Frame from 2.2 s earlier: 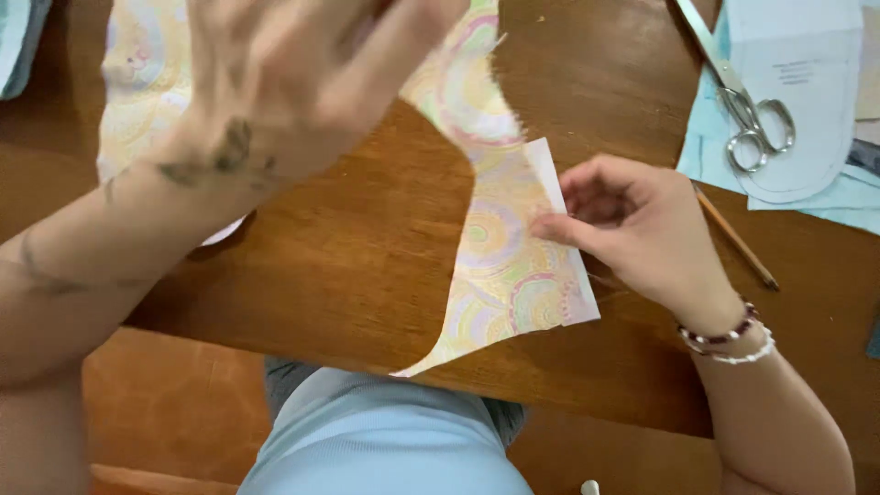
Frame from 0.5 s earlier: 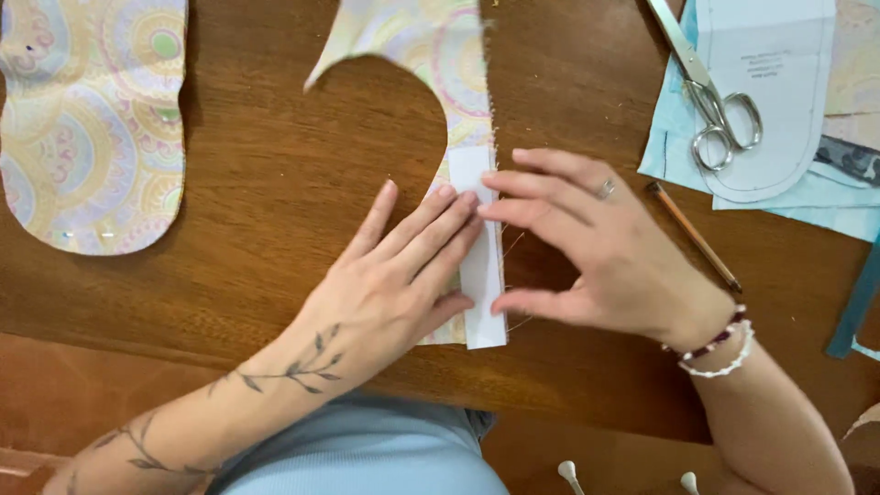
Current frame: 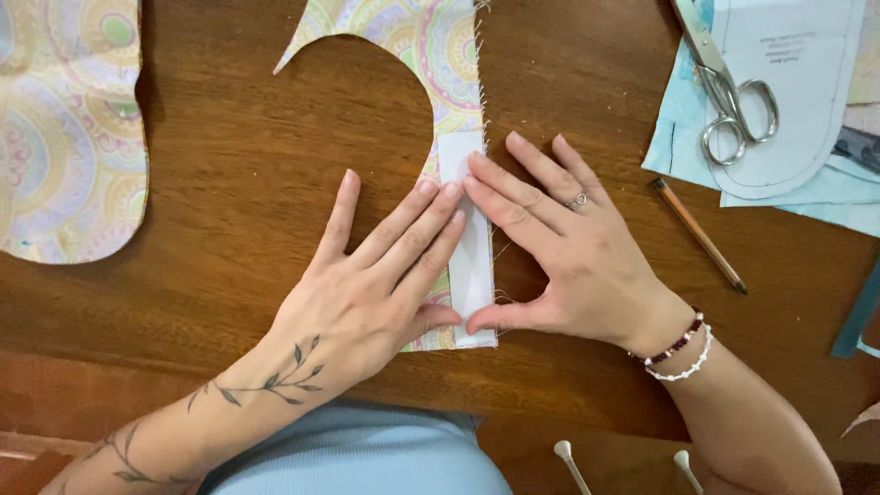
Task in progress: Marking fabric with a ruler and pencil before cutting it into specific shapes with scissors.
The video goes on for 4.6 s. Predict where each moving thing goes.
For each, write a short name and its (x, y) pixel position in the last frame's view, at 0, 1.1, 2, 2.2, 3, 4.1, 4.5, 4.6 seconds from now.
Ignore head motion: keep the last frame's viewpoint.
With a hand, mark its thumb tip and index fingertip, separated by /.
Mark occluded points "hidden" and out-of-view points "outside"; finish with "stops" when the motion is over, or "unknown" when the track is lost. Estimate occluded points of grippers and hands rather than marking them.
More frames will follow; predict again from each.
patterned fabric scrap with curved cutout: (451, 121) (440, 161) (440, 162) (439, 162) (439, 161) (458, 129) stops
white paper strip: (470, 239) (472, 247) (472, 244) (472, 244) (473, 245) (479, 250) (483, 259) (485, 254)
left hand: (470, 316)/(463, 212) (465, 312)/(466, 214) (466, 311)/(467, 216) (472, 311)/(466, 210) (474, 312)/(467, 211) (477, 302)/(451, 222) (482, 316)/(476, 202) (484, 315)/(481, 197)
right hand: (460, 322)/(467, 182) (458, 329)/(468, 192) (470, 314)/(487, 197) (461, 322)/(473, 220) (467, 316)/(481, 213) (473, 326)/(499, 228) (488, 319)/(496, 227) (517, 263)/(533, 214)

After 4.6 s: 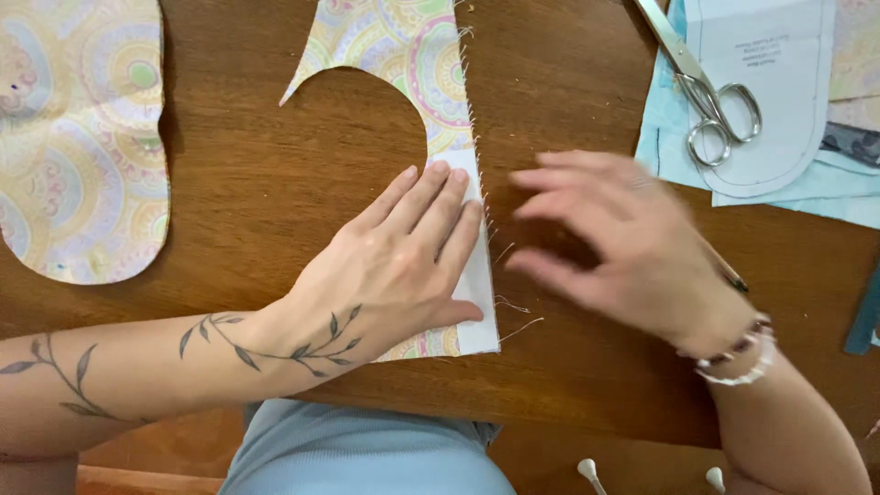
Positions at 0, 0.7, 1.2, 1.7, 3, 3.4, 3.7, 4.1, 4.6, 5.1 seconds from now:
patterned fabric scrap with curved cutout: (448, 140) (448, 134) (447, 120) (438, 131) stops
orange ballpoint pen: (725, 265) (750, 160) (569, 119) (504, 168) (560, 173) (567, 125) (553, 131) (578, 129) (624, 106) (551, 141)
left hand: (482, 317)/(472, 204) (480, 313)/(470, 200) (478, 304)/(469, 189) (479, 304)/(465, 195) (481, 310)/(474, 192) (482, 308)/(467, 182) (482, 309)/(468, 186) (479, 308)/(469, 183) (479, 308)/(469, 186) (479, 303)/(463, 177)
right hand: (509, 265)/(521, 217) (745, 145)/(729, 142) (480, 126)/(510, 113) (480, 131)/(445, 107) (507, 138)/(478, 73) (469, 139)/(473, 127) (454, 141)/(460, 136) (477, 136)/(482, 135) (522, 113)/(541, 110) (467, 147)/(474, 139)

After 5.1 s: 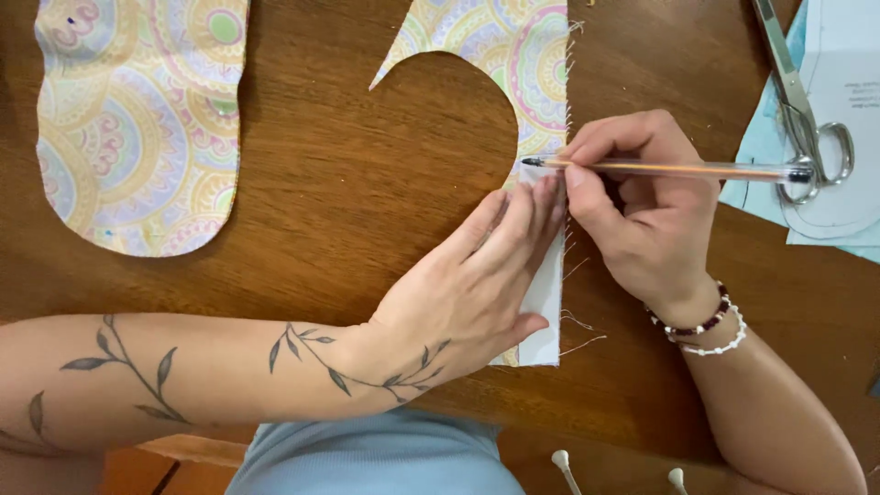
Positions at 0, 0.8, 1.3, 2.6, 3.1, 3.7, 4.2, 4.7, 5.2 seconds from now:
orange ballpoint pen: (665, 168) (664, 169) (691, 396) (691, 424) (649, 432) (662, 429) (658, 433) (671, 432) (719, 424)
left hand: (546, 319)/(563, 193) (545, 318)/(558, 195) (539, 325)/(552, 202) (538, 343)/(553, 204) stops
right hand: (576, 163)/(587, 156) (574, 165)/(581, 162) (559, 381)/(587, 383) (590, 383)/(594, 382) (559, 382)/(564, 387) (574, 378)/(577, 384) (570, 381)/(573, 385) (580, 378)/(583, 384) (620, 385)/(639, 386)

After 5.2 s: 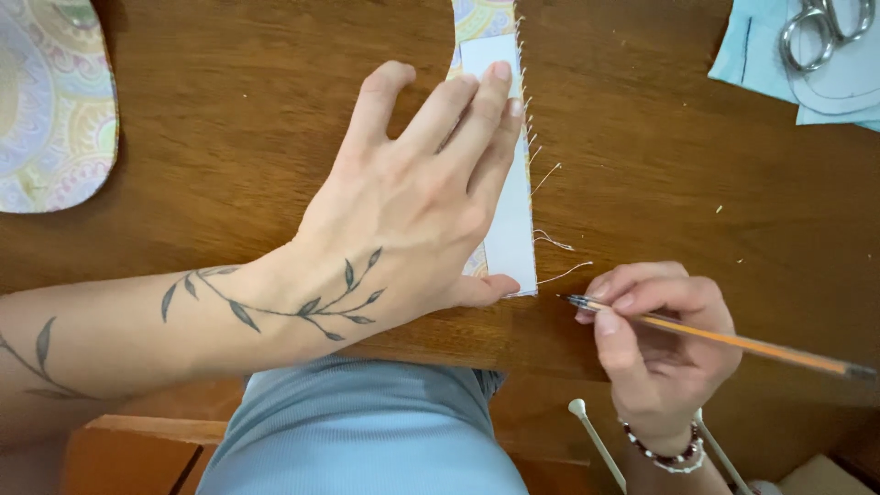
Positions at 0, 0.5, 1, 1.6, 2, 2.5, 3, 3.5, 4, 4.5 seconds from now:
patterned fabric scrap with curved cutout: (484, 25) (485, 23) (484, 28) (484, 30) (484, 29) (485, 29) (484, 31) (483, 29) (483, 28) (456, 203)
white paper strip: (518, 179) (518, 205) (509, 195) (506, 195) (504, 195) (505, 203) (501, 131) (497, 137) (495, 135) (504, 152)
orange ballpoint pen: (720, 338) (772, 130) (699, 36) (697, 56) (696, 76) (702, 106) (704, 128) (697, 146) (693, 156) (584, 186)
left hand: (508, 283)/(506, 102) (510, 289)/(486, 146) (503, 279)/(487, 145) (500, 281)/(487, 144) (499, 279)/(489, 138) (498, 283)/(493, 147) (497, 283)/(495, 170) (495, 283)/(499, 170) (494, 282)/(493, 172) (456, 277)/(492, 43)
right hand: (605, 310)/(627, 308) (670, 121)/(678, 112) (552, 45)/(572, 39) (555, 70)/(569, 69) (559, 96)/(562, 97) (559, 122)/(566, 136) (557, 153)/(566, 164) (555, 178)/(560, 190) (562, 204)/(563, 219) (490, 240)/(482, 172)

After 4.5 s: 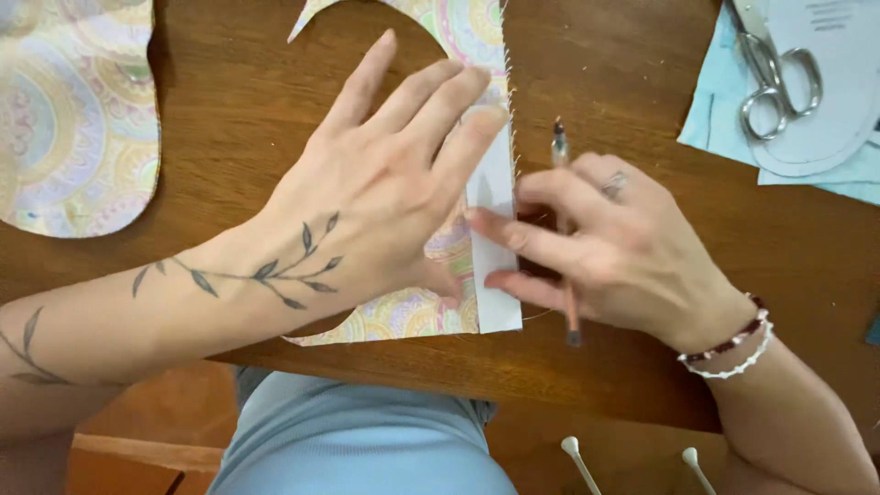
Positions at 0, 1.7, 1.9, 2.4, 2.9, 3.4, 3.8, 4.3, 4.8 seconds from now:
patterned fabric scrap with curved cutout: (454, 241) (471, 168) stops
white paper strip: (495, 206) (620, 163) stops
orange ballpoint pen: (567, 231) hidden outside (415, 88) (603, 163) (576, 47) (588, 71) (582, 86) (588, 80)
translucent teal ruler: (873, 330) hidden (715, 205) (391, 327) (399, 251) (422, 240) (433, 237) stops
left hand: (452, 306)/(489, 109) (366, 291)/(372, 191) (351, 233)/(346, 206) (425, 314)/(413, 279) (449, 337)/(425, 195) (461, 314)/(433, 171) (466, 317)/(439, 172) (457, 314)/(442, 174) (455, 314)/(443, 173)

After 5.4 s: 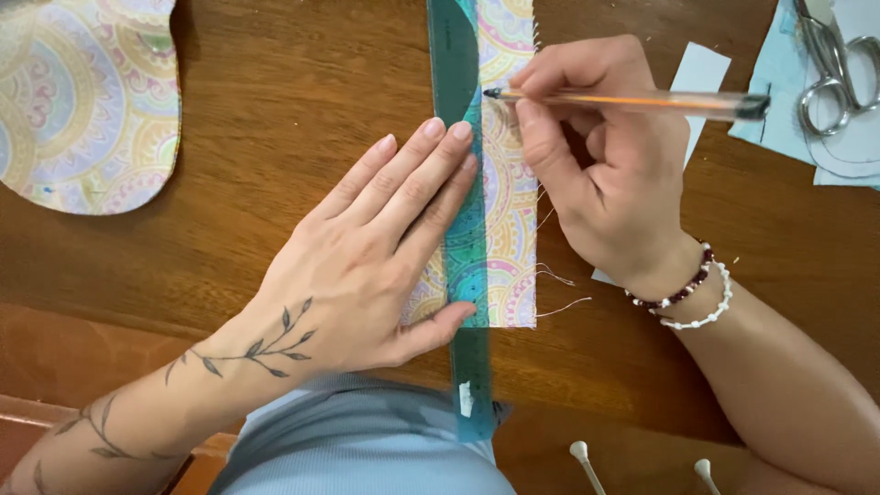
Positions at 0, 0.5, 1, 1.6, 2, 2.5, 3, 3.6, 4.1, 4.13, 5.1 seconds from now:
orange ballpoint pen: (627, 100) (600, 303) (742, 268) (659, 199) (818, 186) (813, 197) (807, 195) (808, 196) (805, 200) (805, 200) (806, 239)
translucent teal ruler: (466, 220) (460, 225) (467, 231) (505, 253) (522, 235) (520, 223) stops
left hand: (482, 308)/(476, 157) (478, 308)/(473, 160) (483, 314)/(478, 164) (526, 318)/(525, 165) (543, 301)/(531, 152) (539, 298)/(522, 167) (538, 296)/(523, 167) stops
right hand: (530, 102)/(531, 87) (516, 293)/(504, 283) (632, 276)/(638, 266) (614, 261)/(582, 262) (761, 207)/(733, 229) (774, 205)/(741, 230) (776, 203)/(739, 224) (776, 205)/(734, 225) (780, 204)/(737, 223) (782, 203)/(739, 222) (774, 241)/(741, 234)

